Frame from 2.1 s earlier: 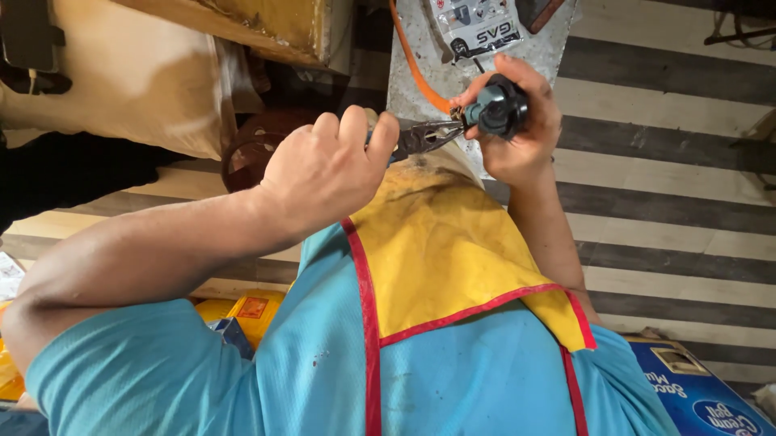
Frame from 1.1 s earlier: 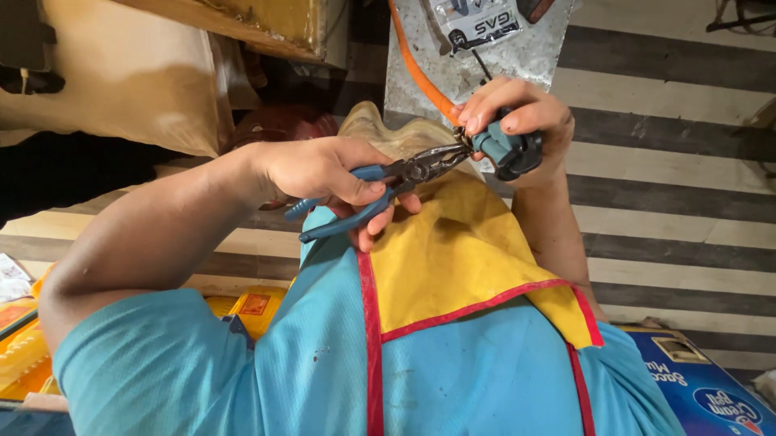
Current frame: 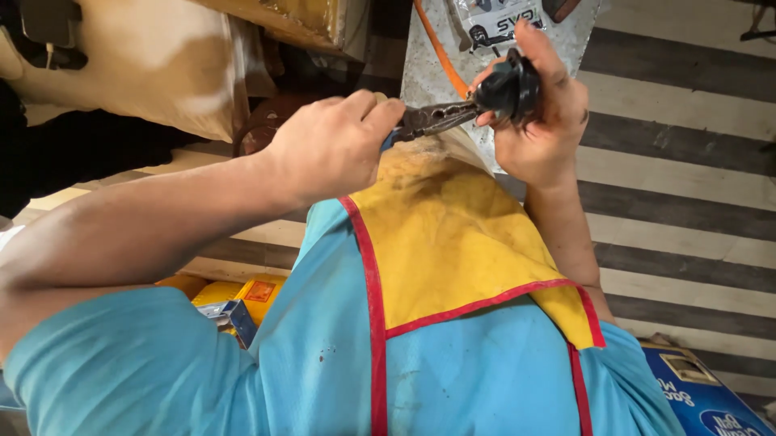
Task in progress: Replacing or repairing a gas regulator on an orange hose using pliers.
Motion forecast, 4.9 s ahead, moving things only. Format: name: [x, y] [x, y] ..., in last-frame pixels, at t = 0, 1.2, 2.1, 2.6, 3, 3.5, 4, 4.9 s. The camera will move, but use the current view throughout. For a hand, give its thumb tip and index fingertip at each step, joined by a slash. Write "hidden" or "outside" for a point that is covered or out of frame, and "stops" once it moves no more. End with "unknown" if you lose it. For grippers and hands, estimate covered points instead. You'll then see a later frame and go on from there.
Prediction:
blue-handled long-nose pliers: [410, 122] [538, 82] [506, 97] [533, 174] [557, 184] [580, 163] [546, 184] [539, 171]
teal and black gas regulator: [507, 92] outside outside [774, 128] [738, 157] [757, 137] [771, 131] [712, 141]
orange gas hose: [440, 52] [588, 135] [567, 96] [597, 74] [607, 78] [610, 63] [582, 64] [600, 65]
left hand: [373, 141]/[396, 110] [539, 130]/[541, 111] [517, 116]/[524, 110] [506, 186]/[520, 191] [536, 203]/[559, 213] [539, 188]/[580, 150] [525, 195]/[541, 194] [515, 196]/[545, 202]
right hand: [474, 102]/[517, 30] [707, 107]/[745, 66] [723, 146]/outside [712, 187]/outside [675, 214]/outside [698, 200]/outside [711, 191]/outside [675, 199]/[739, 137]

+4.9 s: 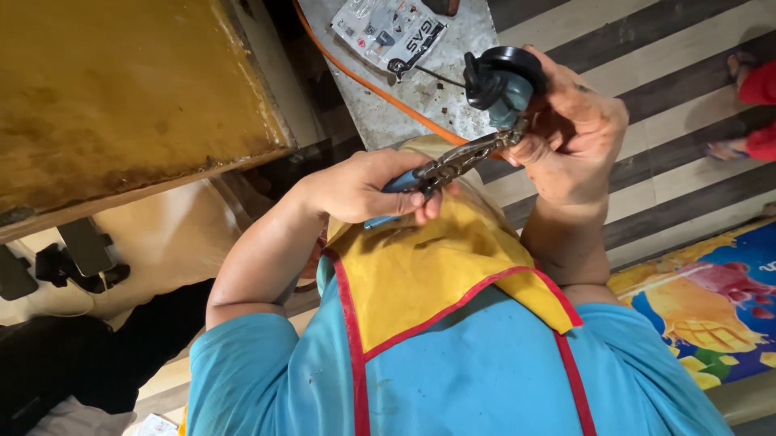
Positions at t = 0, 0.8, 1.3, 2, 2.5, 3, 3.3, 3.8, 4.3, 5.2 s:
blue-handled long-nose pliers: [430, 176] [429, 167] [428, 148] [431, 179] [424, 135] [425, 143] [416, 169] [416, 183] [414, 142] [413, 175]
teal and black gas regulator: [504, 85] [499, 80] [498, 74] [509, 66] [512, 53] [495, 58] [479, 74] [471, 87] [479, 65] [467, 91]
orange gas hose: [386, 97] [387, 91] [379, 92] [383, 95] [356, 86] [369, 94] [373, 96] [374, 98] [370, 95] [361, 104]
left hand: [424, 205]/[454, 193] [429, 194]/[448, 171] [401, 149]/[408, 127] [426, 215]/[448, 218] [407, 134]/[409, 93] [398, 165]/[408, 123] [408, 192]/[419, 181] [411, 199]/[417, 223] [395, 151]/[398, 133] [401, 199]/[420, 206]
right hand: [512, 142]/[526, 67] [502, 136]/[519, 61] [501, 134]/[521, 49] [507, 137]/[542, 53] [502, 119]/[522, 37] [493, 121]/[518, 41] [482, 128]/[508, 49] [479, 143]/[500, 61] [484, 127]/[503, 51] [469, 144]/[484, 71]

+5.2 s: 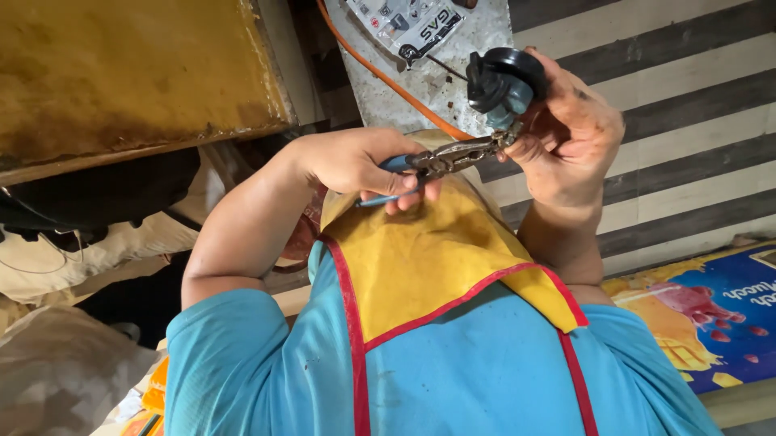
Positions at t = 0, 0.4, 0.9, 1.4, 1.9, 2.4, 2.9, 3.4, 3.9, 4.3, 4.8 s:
blue-handled long-nose pliers: [429, 165] [440, 130] [427, 166] [429, 167] [434, 164] [445, 150] [463, 128] [463, 155] [471, 132] [465, 156] [464, 149]
teal and black gas regulator: [504, 85] [536, 53] [507, 74] [517, 82] [527, 90] [538, 76] [561, 41] [552, 55] [560, 53] [552, 55] [553, 62]
orange gas hose: [390, 84] [380, 77] [380, 85] [382, 86] [397, 76] [396, 74] [384, 71] [402, 90] [406, 79] stops
left hand: [415, 188]/[431, 197] [416, 132]/[420, 105] [411, 195]/[436, 185] [412, 194]/[436, 193] [420, 188]/[439, 194] [430, 180]/[443, 182] [431, 132]/[439, 102] [446, 185]/[480, 170] [445, 145]/[452, 122] [458, 177]/[472, 148] [458, 182]/[465, 169]
right hand: [499, 140]/[523, 65] [517, 116]/[548, 41] [496, 127]/[519, 57] [502, 134]/[529, 56] [514, 142]/[549, 71] [529, 132]/[558, 55] [551, 107]/[585, 25] [546, 112]/[572, 31] [553, 112]/[589, 22] [543, 121]/[580, 32] [546, 126]/[573, 41]

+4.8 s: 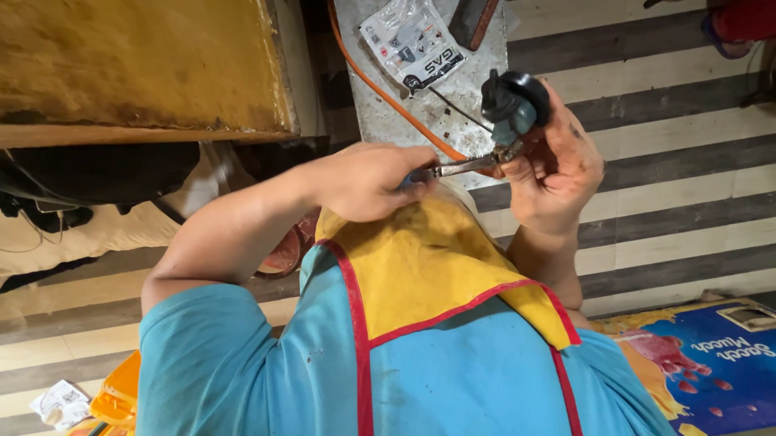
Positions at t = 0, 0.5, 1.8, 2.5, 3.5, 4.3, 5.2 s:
blue-handled long-nose pliers: [432, 172] [434, 168] [431, 179] [432, 152] [428, 174] [432, 164] [427, 164]
teal and black gas regulator: [514, 105] [522, 93] [508, 105] [523, 84] [505, 98] [508, 90] [498, 94]
left hand: [422, 202]/[430, 191] [420, 186]/[435, 156] [422, 203]/[442, 191] [404, 161]/[420, 127] [419, 192]/[429, 202] [422, 182]/[423, 164] [419, 183]/[420, 172]
right hand: [502, 160]/[534, 91] [505, 150]/[546, 80] [497, 153]/[528, 87] [504, 144]/[545, 75] [495, 152]/[524, 80] [493, 141]/[531, 77] [486, 149]/[525, 84]

